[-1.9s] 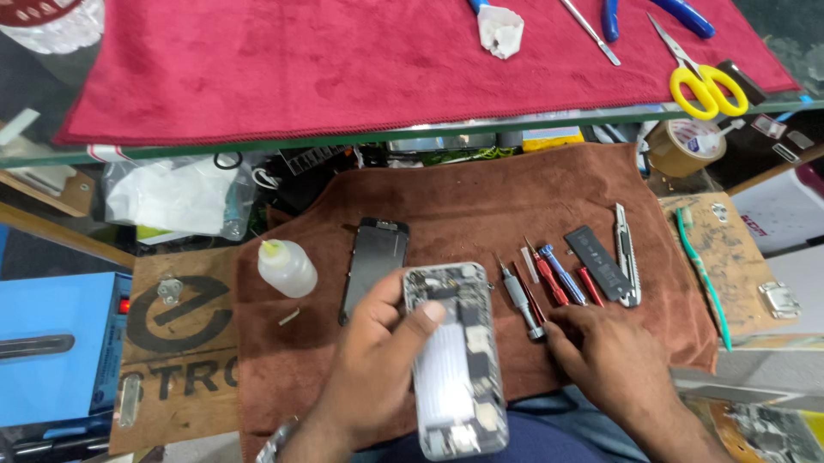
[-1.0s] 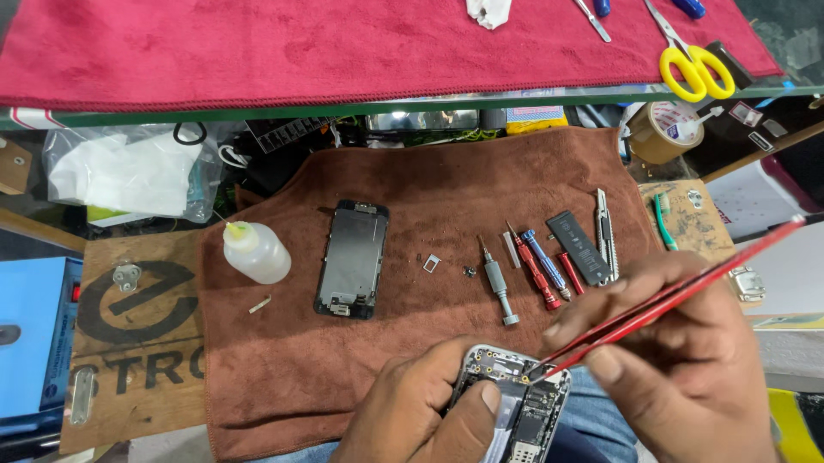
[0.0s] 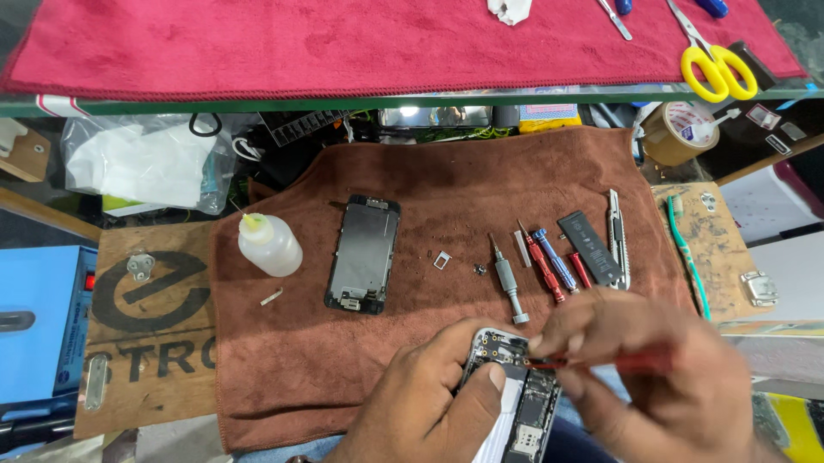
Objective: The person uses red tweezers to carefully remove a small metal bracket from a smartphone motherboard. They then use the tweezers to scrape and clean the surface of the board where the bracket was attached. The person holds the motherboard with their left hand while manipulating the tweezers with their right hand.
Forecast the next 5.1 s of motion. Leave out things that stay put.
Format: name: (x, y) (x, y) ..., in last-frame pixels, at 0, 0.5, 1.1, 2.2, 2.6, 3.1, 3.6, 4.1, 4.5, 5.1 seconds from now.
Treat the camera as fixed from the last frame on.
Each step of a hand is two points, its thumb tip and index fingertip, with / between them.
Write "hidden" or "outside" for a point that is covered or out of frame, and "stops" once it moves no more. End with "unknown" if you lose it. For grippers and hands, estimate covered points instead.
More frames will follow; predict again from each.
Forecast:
red tweezers: (615, 361) (655, 425) (671, 398) (584, 335) (584, 342) (600, 338) (571, 348) (601, 349) (583, 350) (646, 328)
silver phone housing: (507, 409) (500, 398) (459, 371) (470, 369) (478, 369) (477, 376) (478, 375) (476, 374) (477, 375) (449, 348)
smartphone motherboard: (529, 422) (523, 412) (490, 351) (494, 353) (508, 366) (517, 366) (506, 374) (502, 371) (506, 370) (556, 328)
left hand: (499, 369)/(519, 350) (491, 355)/(515, 341) (431, 312)/(457, 291) (443, 314)/(466, 292) (454, 314)/(461, 284) (456, 314)/(471, 288) (463, 317)/(475, 285) (463, 317)/(476, 288) (461, 316)/(475, 288) (433, 286)/(429, 261)
right hand: (563, 381)/(589, 351) (561, 399)/(589, 392) (578, 386)/(611, 364) (560, 353)/(555, 331) (572, 358)/(563, 335) (582, 356)/(580, 332) (555, 367)/(549, 348) (522, 372)/(571, 383) (515, 381)/(567, 386) (573, 346)/(610, 337)

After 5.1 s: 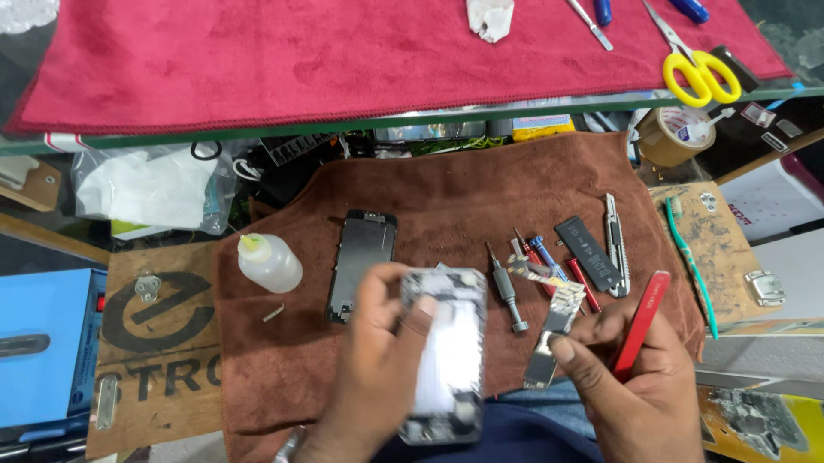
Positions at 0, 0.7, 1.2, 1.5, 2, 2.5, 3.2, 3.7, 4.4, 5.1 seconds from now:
red tweezers: (639, 332) (639, 308) (598, 335) (600, 341) (606, 328) (592, 327) (607, 343) (553, 341) (567, 342) (574, 340)
silver phone housing: (442, 356) (460, 337) (354, 350) stops
smartphone motherboard: (551, 333) (565, 314) (522, 346) (518, 354) (521, 354) (519, 358) (517, 346) (492, 361) (484, 353) (478, 348)
left hand: (425, 295)/(423, 270) (450, 324)/(449, 286) (515, 381)/(506, 351) (501, 364)/(505, 371) (512, 388)/(506, 366) (511, 395)/(501, 371) (506, 372)/(500, 358) (481, 332)/(469, 307) (465, 339)/(454, 318) (472, 353)/(466, 318)
right hand: (568, 351)/(604, 341) (580, 327)/(592, 303) (534, 366)/(543, 341) (537, 375)/(548, 349) (543, 358)/(553, 339) (543, 364)/(546, 338) (547, 382)/(554, 364) (556, 366)/(511, 361) (554, 377)/(518, 354) (553, 379)/(521, 356)

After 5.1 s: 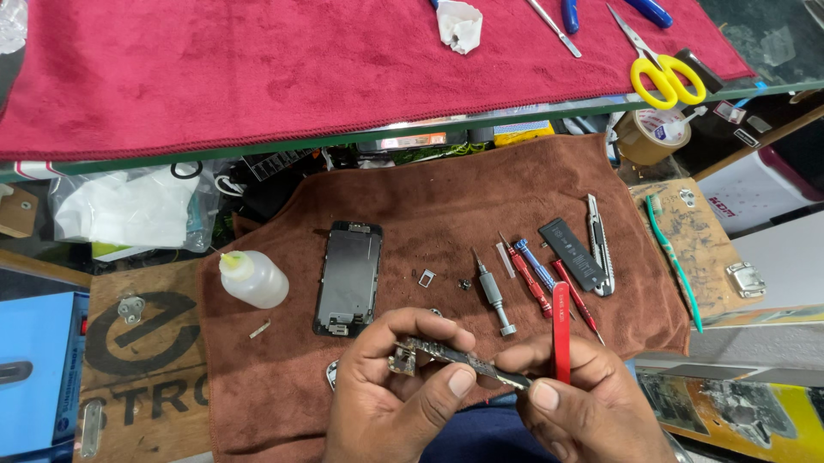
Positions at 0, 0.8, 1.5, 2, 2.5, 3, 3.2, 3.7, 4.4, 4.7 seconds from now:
red tweezers: (561, 347) (616, 340) (661, 400) (590, 436) (582, 436) (662, 400) (655, 410) (644, 409) (632, 415) (622, 424)
smartphone motherboard: (466, 361) (451, 367) (441, 373) (448, 383) (451, 386) (409, 360) (415, 368) (423, 358) (430, 355) (433, 359)
left hand: (459, 368)/(452, 332) (471, 381)/(443, 327) (466, 379)/(435, 349) (467, 393)/(436, 358) (468, 401)/(438, 363) (421, 380)/(383, 345) (441, 376)/(396, 337) (439, 365)/(429, 311) (444, 364)/(439, 312) (446, 366)/(445, 328)
right hand: (543, 387)/(511, 365) (666, 316)/(597, 341) (591, 403)/(611, 384) outside/(590, 435) (597, 414)/(563, 400) (600, 398)/(609, 373) (594, 405)/(601, 377) (573, 400)/(583, 387) (564, 397)/(574, 377) (554, 408)/(566, 390)

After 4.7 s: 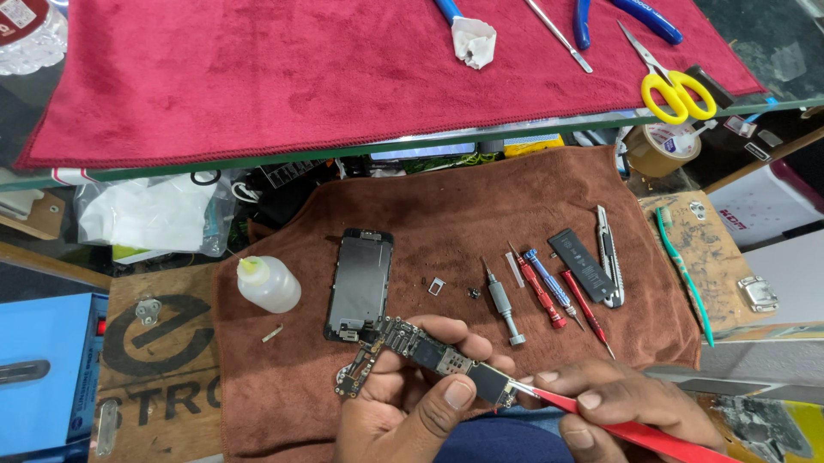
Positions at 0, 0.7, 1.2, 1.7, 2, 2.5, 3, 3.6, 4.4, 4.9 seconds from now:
red tweezers: (637, 432) (635, 437) (650, 428) (652, 424) (651, 429) (644, 414) (636, 440) (655, 418) (660, 432) (649, 427)
left hand: (462, 368)/(461, 333) (477, 379)/(468, 347) (465, 358)/(466, 332) (471, 365)/(466, 350) (472, 366)/(479, 348) (457, 355)/(473, 335) (454, 355)/(462, 327) (462, 362)/(460, 336) stops
right hand: (568, 415)/(580, 397) (563, 417)/(576, 411) (571, 410)/(577, 395) (599, 410)/(607, 387) (598, 406)/(607, 383) (576, 396)/(597, 372) (579, 417)/(600, 406) (584, 408)/(585, 373) (582, 423)/(586, 404) (570, 415)/(572, 395)

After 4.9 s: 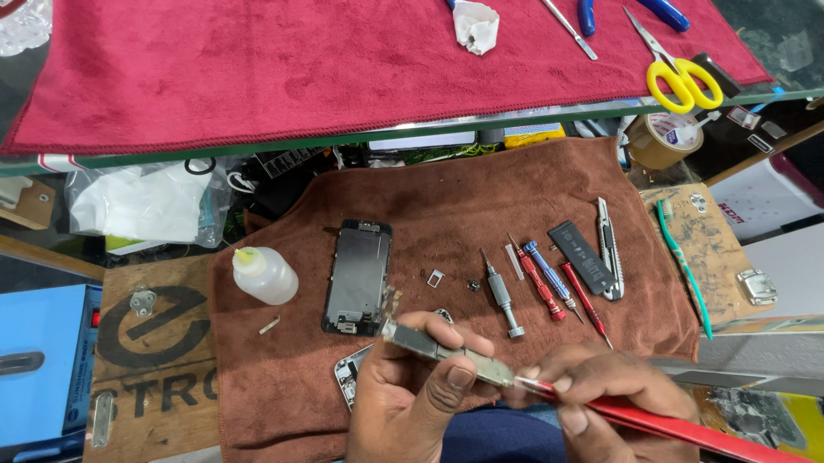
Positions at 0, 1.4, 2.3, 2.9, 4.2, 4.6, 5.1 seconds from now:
red tweezers: (650, 422) (649, 434) (631, 442) (629, 438) (635, 436) (636, 439) (629, 446)
smartphone motherboard: (448, 354) (454, 364) (452, 368) (451, 358) (449, 361) (452, 367) (456, 368)
left hand: (462, 354)/(460, 335) (465, 359)/(467, 352) (473, 362)/(474, 362) (452, 353)/(463, 347) (458, 363)/(465, 350) (465, 368)/(470, 351) (468, 371)/(474, 360)
right hand: (570, 409)/(572, 389) (573, 409)/(572, 397) (559, 407)/(569, 395) (558, 415)/(569, 399) (558, 409)/(565, 391) (559, 413)/(565, 399) (555, 419)/(567, 403)

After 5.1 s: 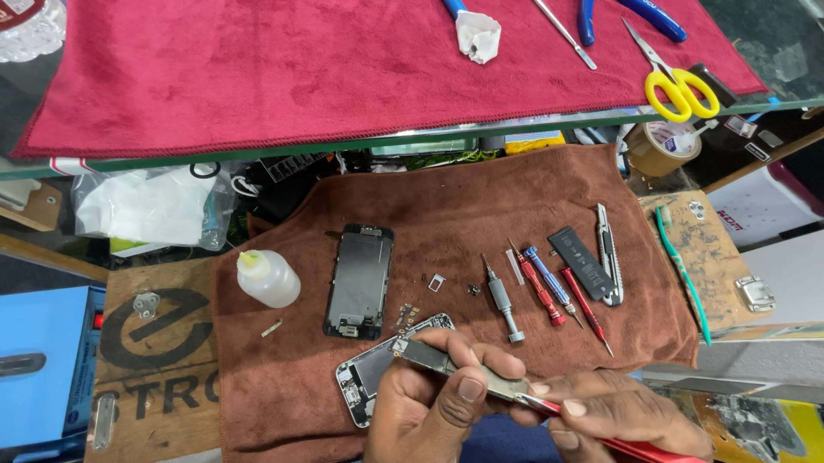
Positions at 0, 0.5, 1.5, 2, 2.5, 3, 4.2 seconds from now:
red tweezers: (631, 446) (629, 443) (648, 432) (635, 425) (595, 440) (589, 439) (536, 436)
smartphone motherboard: (460, 369) (454, 367) (451, 364) (444, 359) (445, 358) (450, 358) (459, 365)
left hand: (472, 371)/(477, 361) (469, 367)/(473, 360) (457, 357)/(465, 346) (452, 358)/(451, 335) (464, 372)/(450, 332) (467, 373)/(451, 342) (482, 376)/(466, 354)
right hand: (557, 420)/(569, 404) (556, 419)/(559, 404) (570, 411)/(593, 399) (560, 395)/(585, 380) (579, 456)/(569, 433) (565, 437)/(564, 418) (564, 448)/(563, 428)

